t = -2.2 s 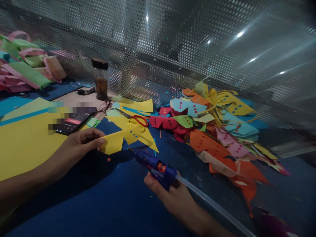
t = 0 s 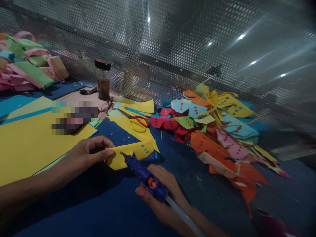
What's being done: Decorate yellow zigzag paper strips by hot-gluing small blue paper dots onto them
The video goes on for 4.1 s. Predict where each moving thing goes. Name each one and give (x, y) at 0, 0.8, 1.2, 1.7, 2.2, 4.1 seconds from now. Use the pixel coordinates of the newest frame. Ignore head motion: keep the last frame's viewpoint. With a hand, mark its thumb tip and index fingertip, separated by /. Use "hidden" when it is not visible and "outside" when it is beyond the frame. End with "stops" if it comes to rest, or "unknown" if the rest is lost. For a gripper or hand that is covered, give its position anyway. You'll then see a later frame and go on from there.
yellow zigzag paper strip: (132, 152) (131, 152) (131, 147) (131, 147) (131, 147) (125, 137)
small blue paper dot: (121, 153) (121, 153) (119, 149) (119, 149) (119, 149) (115, 140)
left hand: (117, 149)/(113, 153) (117, 151)/(113, 154) (115, 147)/(111, 151) (114, 147)/(111, 150) (115, 147)/(112, 150) (110, 138)/(107, 142)
right hand: (136, 187)/(146, 191) (135, 186)/(145, 191) (137, 189)/(147, 192) (135, 188)/(151, 194) (135, 187)/(151, 194) unknown

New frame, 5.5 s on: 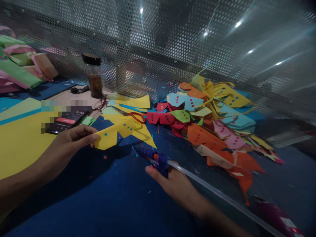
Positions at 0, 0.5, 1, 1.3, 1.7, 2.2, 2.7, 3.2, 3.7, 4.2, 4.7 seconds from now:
yellow zigzag paper strip: (117, 130) (124, 138) (125, 142) (126, 142) (126, 142) (126, 142) (124, 140) stops
blue hot glue gun: (156, 159) (154, 172) (148, 175) (148, 175) (146, 174) stops
small blue paper dot: (106, 134) (112, 143) (114, 146) (114, 147) (114, 147) (114, 147) (113, 145) stops
small blue paper dot: (133, 147) (120, 150) (116, 152) (116, 152) (117, 151) (116, 151) (116, 149) stops
left hand: (100, 134)/(98, 137) (109, 143)/(105, 145) (111, 146)/(106, 148) (110, 146)/(106, 149) (109, 147)/(105, 150) (110, 147)/(105, 150) (109, 144)/(106, 145) stops
right hand: (146, 166)/(147, 164) (137, 178)/(146, 184) (133, 181)/(146, 189) (132, 182)/(146, 189) (132, 182)/(144, 186) (131, 183)/(144, 188) (133, 183)/(147, 190) (132, 181)/(149, 189) (131, 182)/(151, 189) stops

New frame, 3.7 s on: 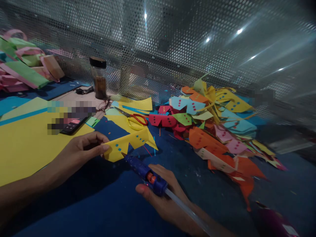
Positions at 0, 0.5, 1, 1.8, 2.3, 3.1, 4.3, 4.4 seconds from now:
yellow zigzag paper strip: (128, 141) (128, 141) (127, 140) (122, 134) (122, 133) (123, 135) (112, 119) (112, 119)
blue hot glue gun: (148, 176) (147, 176) (147, 176) (163, 159) (160, 167) (162, 169) (161, 146) (162, 146)
small blue paper dot: (117, 145) (117, 145) (116, 144) (112, 138) (112, 138) (112, 139) (101, 124) (101, 124)
small blue paper dot: (119, 149) (120, 149) (119, 148) (115, 142) (115, 142) (115, 143) (105, 127) (105, 127)
left hand: (112, 144)/(108, 146) (112, 145)/(109, 146) (111, 144)/(108, 145) (107, 138)/(104, 140) (108, 138)/(104, 140) (108, 139)/(104, 141) (95, 128)/(90, 126) (96, 129)/(90, 126)
right hand: (135, 182)/(153, 190) (134, 183)/(153, 191) (134, 184)/(152, 191) (154, 164)/(152, 165) (153, 174)/(153, 175) (153, 175)/(153, 172) (157, 147)/(151, 164) (156, 148)/(150, 164)

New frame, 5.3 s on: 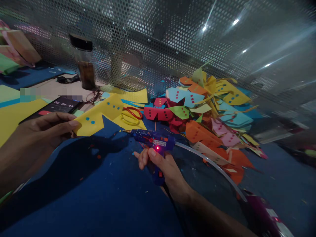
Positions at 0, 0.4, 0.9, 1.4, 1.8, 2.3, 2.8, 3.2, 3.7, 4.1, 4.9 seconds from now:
blue hot glue gun: (156, 144) (155, 143) (149, 152) (152, 153) (148, 155) (143, 162) (146, 161) (143, 159) (142, 164) (143, 167) (144, 167)
right hand: (149, 148)/(143, 166) (148, 148)/(143, 166) (143, 157)/(139, 176) (142, 161)/(140, 179) (138, 165)/(136, 183) (134, 173)/(134, 189) (137, 173)/(135, 189) (135, 170)/(135, 187) (133, 175)/(133, 191) (132, 178)/(134, 191) (132, 183)/(135, 195)

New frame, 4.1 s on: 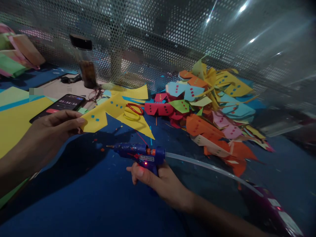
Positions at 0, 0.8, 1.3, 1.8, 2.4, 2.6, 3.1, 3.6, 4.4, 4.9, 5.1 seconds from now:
blue hot glue gun: (143, 156) (144, 157) (145, 154) (143, 156) (141, 160) (139, 162) (146, 157) (156, 177) (155, 182) stops
left hand: (88, 121)/(83, 119) (88, 121)/(83, 119) (88, 122)/(83, 121) (88, 122)/(83, 120) (89, 123)/(83, 119) (88, 123)/(83, 119) (87, 121)/(81, 118) (90, 125)/(84, 122) (93, 127)/(87, 123) stops
right hand: (133, 165)/(135, 179) (133, 169)/(136, 182) (134, 166)/(136, 181) (132, 168)/(135, 182) (128, 173)/(129, 177) (126, 177)/(125, 172) (135, 168)/(136, 177) (148, 192)/(149, 175) (147, 196)/(153, 197) (147, 195)/(154, 195) (146, 196)/(155, 199)

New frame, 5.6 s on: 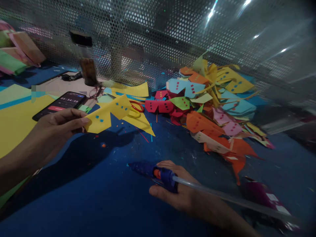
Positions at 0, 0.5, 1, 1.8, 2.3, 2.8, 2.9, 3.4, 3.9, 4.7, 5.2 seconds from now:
yellow zigzag paper strip: (109, 112) (109, 112) (109, 112) (108, 111) (107, 111) (114, 119) (118, 124) (115, 143) (114, 146) (118, 139) (121, 126)
blue hot glue gun: (157, 175) (159, 171) (161, 158) (146, 156) (153, 152) (162, 149) (164, 150) (155, 148) (150, 150) (153, 153) (156, 168)
small blue paper dot: (97, 117) (97, 117) (96, 117) (96, 115) (94, 113) (103, 124) (106, 128) (115, 139) (115, 142) (113, 139) (109, 130)
small blue paper dot: (102, 120) (102, 120) (101, 121) (100, 119) (99, 117) (106, 128) (110, 132) (118, 143) (118, 145) (117, 143) (113, 135)
small blue paper dot: (128, 165) (128, 165) (128, 165) (128, 165) (128, 167) (132, 165) (132, 162) (121, 152) (122, 150) (122, 146) (119, 139)
left hand: (94, 122)/(87, 120) (94, 123)/(88, 120) (92, 120)/(87, 119) (91, 119)/(87, 117) (89, 119)/(84, 116) (97, 126)/(94, 126) (101, 130)/(97, 131) (108, 140)/(104, 142) (108, 142)/(103, 144) (108, 139)/(103, 141) (103, 131)/(100, 133)
right hand: (147, 188)/(156, 192) (149, 185)/(151, 182) (158, 169)/(159, 193) (138, 168)/(138, 189) (145, 162)/(145, 181) (157, 158)/(152, 180) (159, 159)/(152, 182) (143, 162)/(139, 184) (136, 162)/(133, 178) (139, 164)/(137, 178) (138, 178)/(144, 181)

